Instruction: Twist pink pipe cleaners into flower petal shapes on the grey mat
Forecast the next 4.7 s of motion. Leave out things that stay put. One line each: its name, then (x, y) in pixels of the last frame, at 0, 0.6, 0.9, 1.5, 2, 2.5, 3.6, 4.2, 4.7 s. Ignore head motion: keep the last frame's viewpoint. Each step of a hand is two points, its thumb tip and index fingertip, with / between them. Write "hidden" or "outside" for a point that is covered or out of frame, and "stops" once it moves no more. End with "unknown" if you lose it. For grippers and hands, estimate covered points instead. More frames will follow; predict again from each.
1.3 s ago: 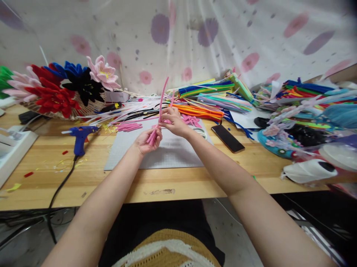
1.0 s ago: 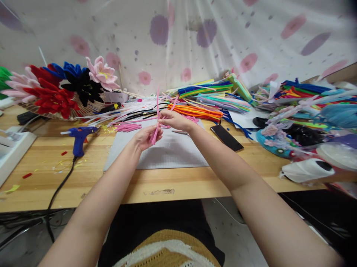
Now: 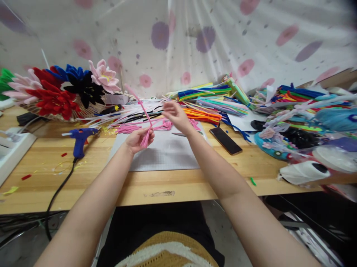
pink pipe cleaner petal bundle: (147, 136) (150, 135) (151, 125) (148, 132) (149, 137) (147, 135) (156, 128) (146, 133) (142, 138)
left hand: (150, 128)/(151, 128) (155, 129)/(154, 131) (154, 129)/(153, 132) (150, 127)/(149, 127) (147, 126)/(146, 126) (144, 127)/(146, 127) (155, 134)/(154, 130) (147, 124)/(149, 128) (134, 127)/(141, 128)
right hand: (161, 114)/(160, 108) (154, 126)/(155, 128) (153, 125)/(153, 126) (152, 126)/(151, 128) (147, 131)/(147, 133) (146, 134)/(144, 137) (156, 128)/(155, 131) (146, 131)/(144, 136) (143, 140)/(147, 145)

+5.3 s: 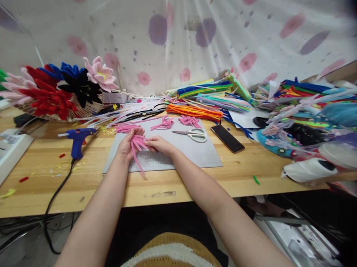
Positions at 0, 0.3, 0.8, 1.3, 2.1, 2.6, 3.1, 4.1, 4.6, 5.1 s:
pink pipe cleaner petal bundle: (137, 143) (143, 140) (148, 143) (147, 146) (150, 147) stops
left hand: (133, 128)/(137, 128) (136, 128)/(143, 127) (146, 132)/(149, 131) (147, 133)/(147, 135) (147, 134)/(147, 136) (152, 138)/(149, 139) stops
right hand: (143, 142)/(148, 147) (146, 139)/(149, 145) (145, 135)/(145, 140) (143, 138)/(143, 143) (147, 138)/(148, 141) (149, 141)/(153, 139) stops

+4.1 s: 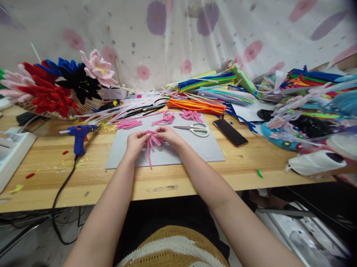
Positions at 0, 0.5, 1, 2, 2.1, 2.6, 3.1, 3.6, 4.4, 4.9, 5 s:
pink pipe cleaner petal bundle: (152, 140) (152, 141) (152, 141) (161, 129) (162, 129) (156, 128) (155, 127) (140, 122) (153, 130) (157, 132) (157, 131)
left hand: (153, 134)/(151, 132) (154, 135)/(150, 133) (154, 134)/(151, 133) (157, 111)/(158, 114) (158, 110)/(159, 113) (152, 118)/(154, 120) (150, 116)/(151, 117) (138, 107)/(140, 110) (154, 126)/(155, 128) (158, 127)/(157, 127) (158, 127)/(159, 128)
right hand: (154, 136)/(155, 134) (152, 136)/(155, 136) (153, 136)/(156, 135) (154, 119)/(157, 123) (155, 119)/(158, 122) (152, 127)/(155, 134) (155, 127)/(158, 135) (154, 122)/(152, 125) (150, 135)/(152, 135) (154, 122)/(157, 125) (156, 121)/(159, 124)

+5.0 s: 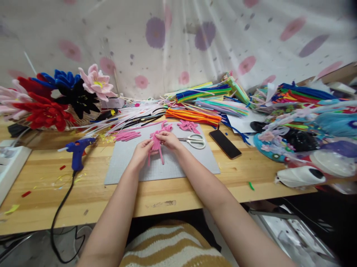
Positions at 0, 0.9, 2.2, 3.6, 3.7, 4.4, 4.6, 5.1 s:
right hand: (155, 135)/(158, 137) (156, 140)/(158, 140) (150, 139)/(156, 142) (151, 139)/(152, 141) (151, 138)/(152, 141) (155, 126)/(155, 130) (156, 124)/(156, 127) (153, 140)/(158, 141)

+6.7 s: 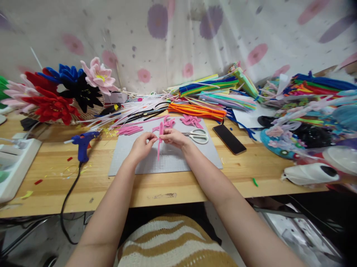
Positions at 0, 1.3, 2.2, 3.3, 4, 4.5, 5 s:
pink pipe cleaner petal bundle: (161, 136) (153, 137) (159, 138) (159, 139) (157, 139) stops
left hand: (156, 139)/(158, 140) (155, 137)/(156, 137) (161, 139)/(152, 134) (163, 140)/(151, 135) (162, 140)/(157, 139) (159, 138)/(151, 136) (155, 136)/(148, 136)
right hand: (159, 138)/(164, 137) (156, 140)/(156, 142) (156, 134)/(156, 136) (157, 138)/(159, 139) (156, 138)/(159, 134) (155, 136)/(158, 138) unknown

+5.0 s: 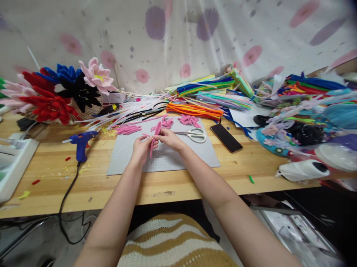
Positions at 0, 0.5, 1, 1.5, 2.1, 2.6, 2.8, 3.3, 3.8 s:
pink pipe cleaner petal bundle: (155, 137) (156, 133) (158, 138) (154, 136) (159, 138) (158, 138) (158, 138) (160, 131) (158, 129)
left hand: (154, 136)/(147, 136) (155, 138)/(152, 135) (161, 140)/(161, 140) (158, 134)/(155, 137) (166, 141)/(161, 140) (159, 138)/(160, 139) (159, 139)/(161, 138) (155, 135)/(152, 134) (157, 134)/(157, 134)

